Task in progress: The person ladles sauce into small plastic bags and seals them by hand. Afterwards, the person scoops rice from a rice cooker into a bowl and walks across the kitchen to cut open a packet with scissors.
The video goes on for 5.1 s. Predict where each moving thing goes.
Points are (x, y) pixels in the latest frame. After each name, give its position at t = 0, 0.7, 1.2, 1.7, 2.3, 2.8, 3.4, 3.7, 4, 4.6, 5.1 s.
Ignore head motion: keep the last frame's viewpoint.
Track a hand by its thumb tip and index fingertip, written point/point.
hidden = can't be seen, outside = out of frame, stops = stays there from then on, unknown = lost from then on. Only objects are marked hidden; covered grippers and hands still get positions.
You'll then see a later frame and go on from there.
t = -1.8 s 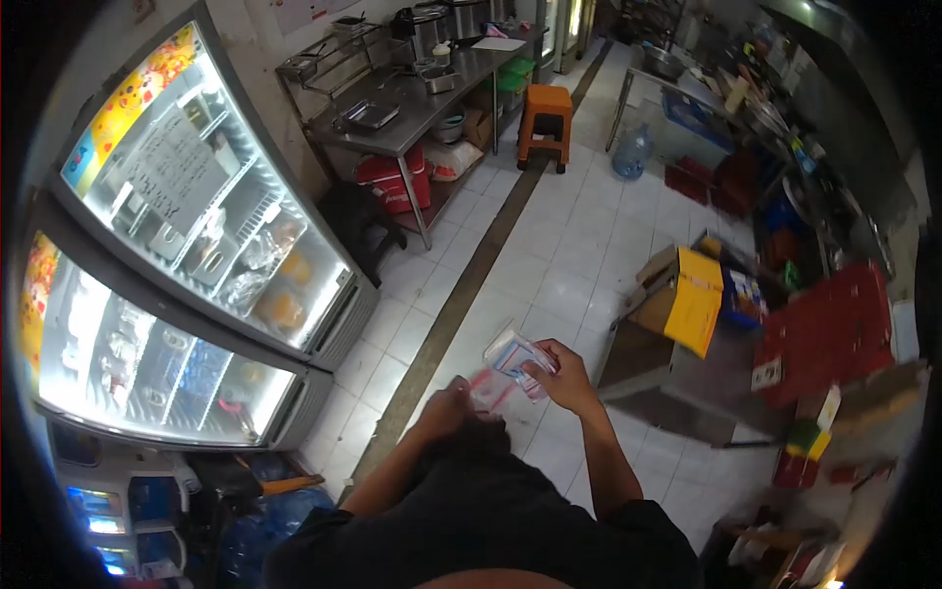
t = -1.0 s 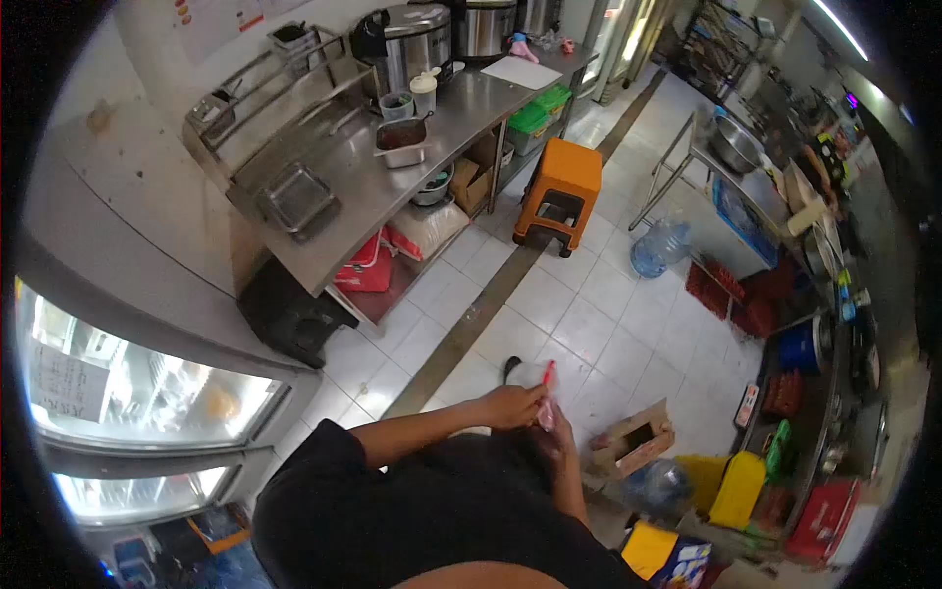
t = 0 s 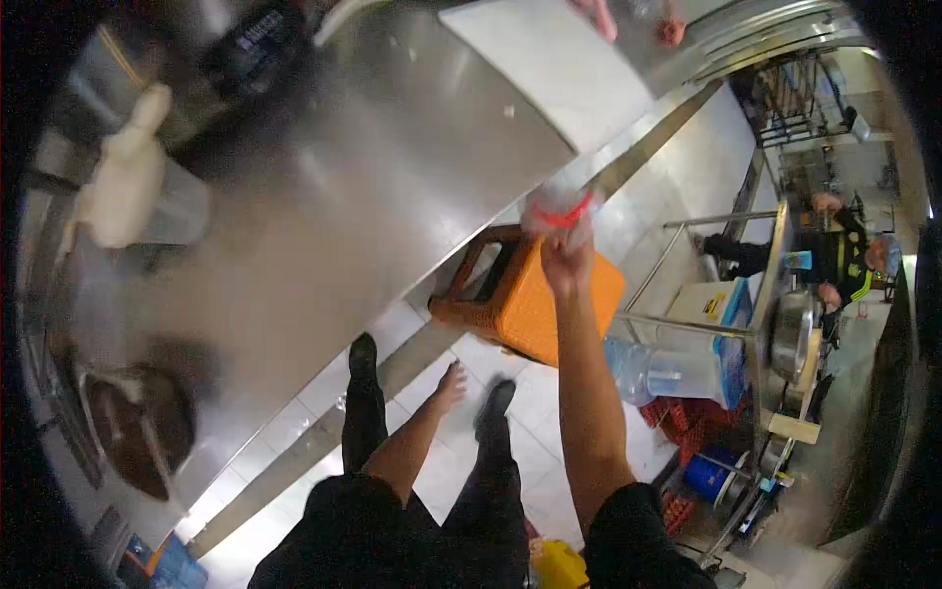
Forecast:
pack of small zip bags: (561, 215) (513, 235) (452, 333) (375, 456) (289, 463) (346, 486) (307, 508) (309, 469) (288, 461) (275, 417) (289, 414)
orange plastic stool: (527, 299) (502, 342) (401, 414) (371, 429) hidden hidden hidden hidden hidden hidden hidden
left hand: (457, 362)/(462, 366) (443, 358)/(456, 345) (337, 423)/(343, 409) (271, 400)/(277, 385) (267, 487)/(255, 456) (317, 504)/(303, 488) (316, 502)/(321, 501) (314, 474)/(326, 467) (316, 479)/(322, 460) (324, 464)/(324, 444) (295, 444)/(283, 424)
right hand: (584, 213)/(573, 202) (548, 229)/(535, 228) (506, 180)/(493, 172) (377, 467)/(392, 451) (297, 480)/(296, 447) (373, 497)/(345, 466) (350, 528)/(339, 512) (356, 510)/(344, 496) (345, 498)/(338, 486) (349, 419)/(353, 414) (346, 414)/(354, 405)

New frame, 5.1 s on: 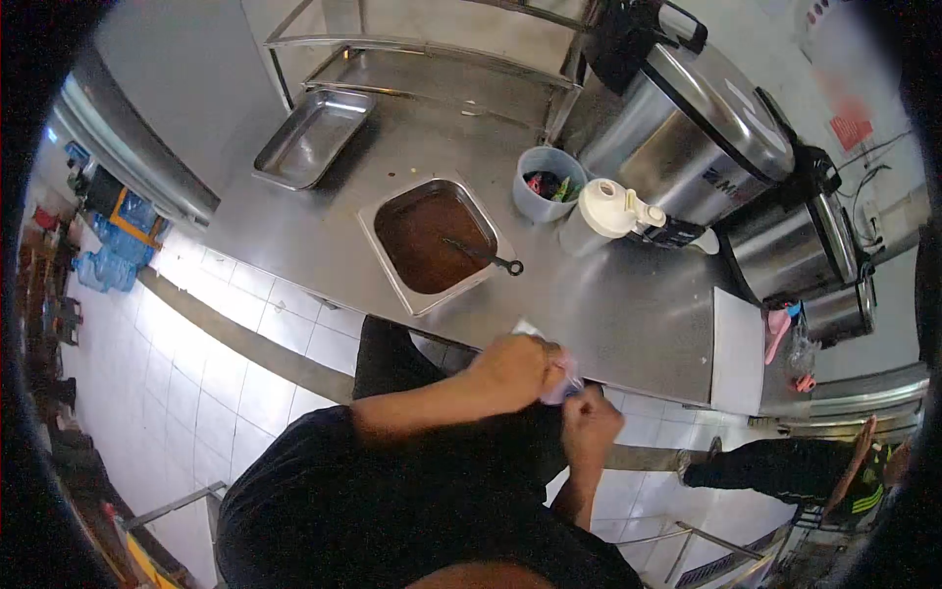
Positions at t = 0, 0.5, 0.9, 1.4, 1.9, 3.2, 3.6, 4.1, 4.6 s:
pack of small zip bags: (551, 368) (571, 330) (563, 319) (572, 321) (572, 318) hidden (560, 329) (577, 327) (576, 321)
shallow steel tray: (313, 138) (313, 138) (313, 150) (377, 216) stops
square steel sauce pan: (434, 243) (434, 243) (434, 243) (434, 243) (436, 242) (475, 244) stops
left hand: (555, 380)/(548, 368) (415, 278)/(423, 254) (321, 208)/(308, 197) (365, 290)/(332, 247) (393, 250)/(396, 225) unknown
right hand: (568, 398)/(572, 399) (608, 349)/(612, 333) (600, 338)/(600, 337) (612, 343)/(615, 343) (614, 343)/(618, 336) unknown

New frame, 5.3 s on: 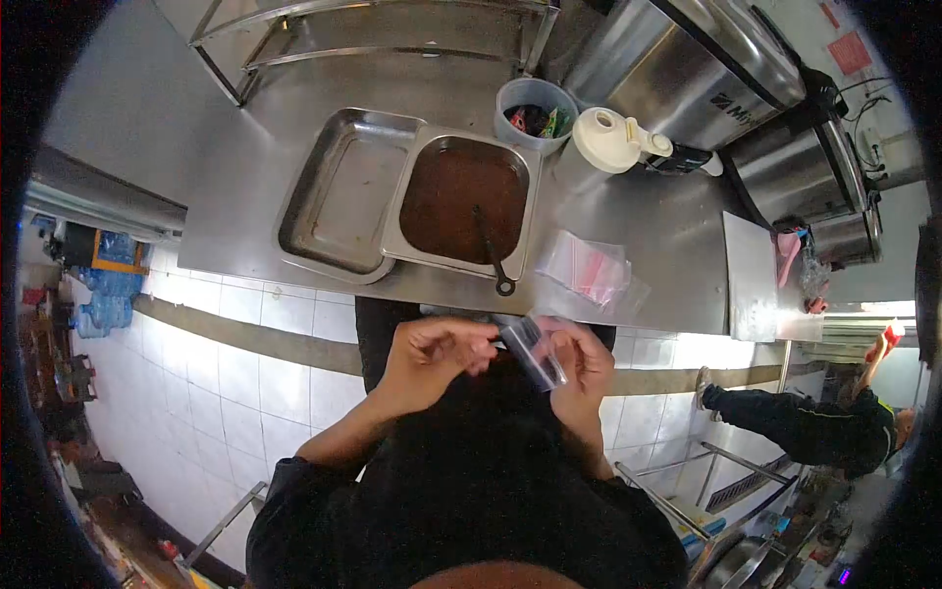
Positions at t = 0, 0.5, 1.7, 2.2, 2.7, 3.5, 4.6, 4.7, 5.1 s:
small clear zip bag: (530, 350) (469, 330) (454, 302) (447, 324) (448, 320) (395, 328) (401, 339) (401, 339) (387, 318)
left hand: (481, 361)/(491, 314) (449, 344)/(455, 335) (449, 342)/(452, 324) (455, 356)/(453, 352) (449, 346)/(443, 352) (390, 343)/(379, 350) (422, 361)/(410, 305) (422, 358)/(410, 304) (413, 326)/(379, 283)
right hand: (556, 337)/(544, 323) (524, 341)/(549, 335) (463, 350)/(464, 320) (464, 363)/(466, 341) (455, 360)/(464, 350) (421, 368)/(418, 353) (421, 362)/(423, 348) (421, 364)/(424, 345) (512, 252)/(528, 244)

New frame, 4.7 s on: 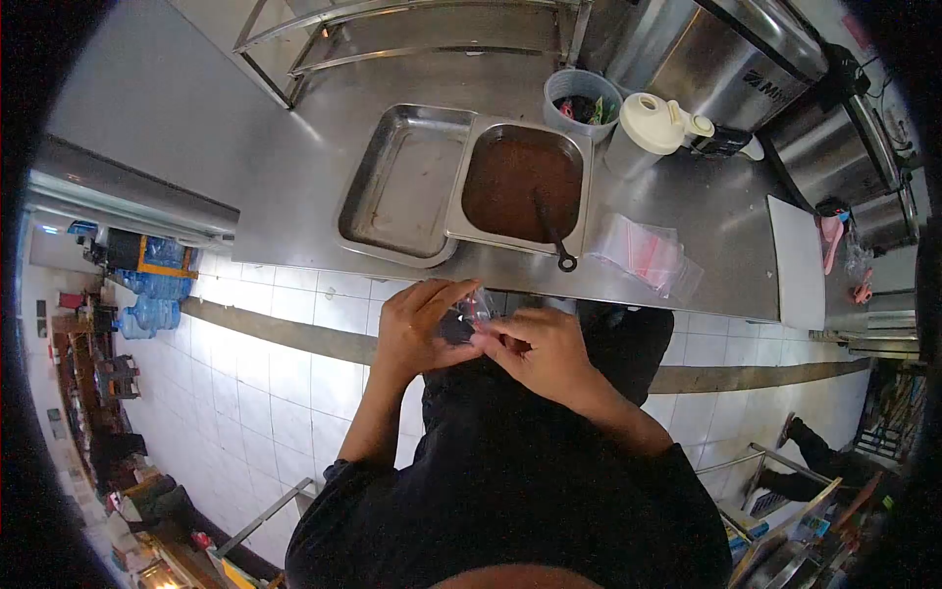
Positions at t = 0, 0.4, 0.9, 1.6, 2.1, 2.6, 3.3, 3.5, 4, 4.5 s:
black ladle: (552, 231) (554, 218) (545, 182) (589, 190) (620, 91) (602, 113) (587, 132) (614, 134) (567, 241) (567, 241)
small clear zip bag: (464, 315) (452, 292) (403, 250) (441, 178) (505, 157) (510, 149) (507, 144) (499, 155) (490, 337) (502, 346)
left hand: (485, 336)/(473, 280) (476, 301)/(443, 258) (440, 264)/(395, 222) (469, 192)/(434, 134) (530, 176)/(502, 119) (532, 170)/(504, 110) (531, 165)/(491, 99) (524, 180)/(479, 108) (465, 317)/(464, 309) (481, 342)/(479, 332)
right hand: (484, 340)/(487, 320) (571, 227)/(586, 220) (561, 184)/(567, 178) (605, 197)/(614, 197) (657, 118)/(669, 118) (635, 141)/(650, 129) (635, 156)/(647, 142) (620, 172)/(634, 146) (508, 343)/(503, 319) (515, 343)/(518, 329)

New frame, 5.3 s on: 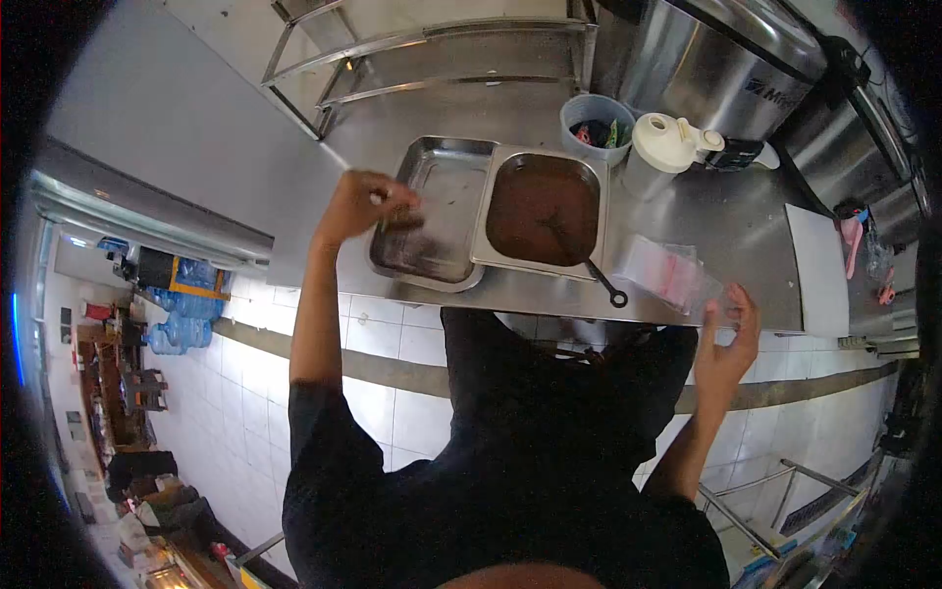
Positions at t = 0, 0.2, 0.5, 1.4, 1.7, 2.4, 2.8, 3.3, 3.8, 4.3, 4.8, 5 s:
black ladle: (583, 261) (583, 261) (583, 261) (583, 261) (583, 261) (583, 261) (583, 261) (583, 261) (583, 261) (583, 261) (579, 224) (576, 209)
small clear zip bag: (400, 215) (435, 153) stops
small clear zip bag: (712, 299) (713, 302) (713, 290) (589, 362) (612, 360) (575, 335) (554, 332) (533, 344) (508, 343) (502, 360) (456, 331) (438, 312)
left hand: (406, 199)/(410, 197) (404, 113)/(397, 91) (319, 188)/(301, 179) (564, 382)/(568, 335) (565, 362)/(572, 348) (581, 373)/(573, 325) (565, 360)/(540, 331) (532, 365)/(527, 372) (507, 359)/(495, 369) (510, 385)/(510, 325) (474, 345)/(445, 296) (456, 325)/(420, 278)
right hand: (709, 306)/(731, 291) (722, 306)/(733, 303) (715, 300)/(720, 291) (620, 358)/(640, 323) (628, 357)/(642, 328) (575, 387)/(590, 356) (569, 370)/(573, 353) (546, 374)/(558, 366) (528, 382)/(525, 367) (515, 384)/(506, 364) (601, 243)/(604, 222) (594, 214)/(595, 201)

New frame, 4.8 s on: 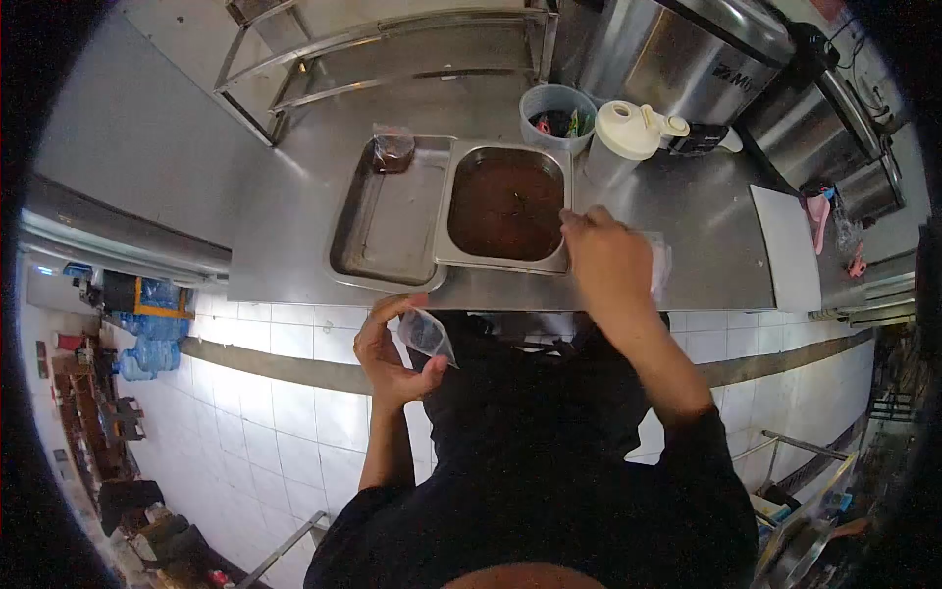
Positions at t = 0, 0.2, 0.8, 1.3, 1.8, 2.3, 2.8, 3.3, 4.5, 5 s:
black ladle: (545, 216) (541, 202) (571, 194) (584, 131) (572, 140) (556, 148) (555, 235) stops
small clear zip bag: (425, 337) (404, 318) (425, 226) (489, 187) (487, 174) (483, 172) (489, 278) (509, 360) (529, 348) (525, 347)
left hand: (445, 350)/(410, 301) (424, 331)/(383, 284) (447, 229)/(403, 181) (514, 201)/(483, 153) (511, 186)/(475, 139) (505, 183)/(469, 141) (492, 303)/(466, 251) (493, 366)/(490, 359) (512, 359)/(514, 347) (520, 356)/(518, 345)
right hand: (568, 235)/(571, 213) (560, 205)/(560, 192) (597, 206)/(602, 203) (621, 153)/(629, 150) (605, 161)/(617, 148) (596, 168)/(607, 152) (501, 300)/(495, 246) (525, 369)/(528, 356) (541, 352)/(542, 344) (535, 352)/(535, 341)

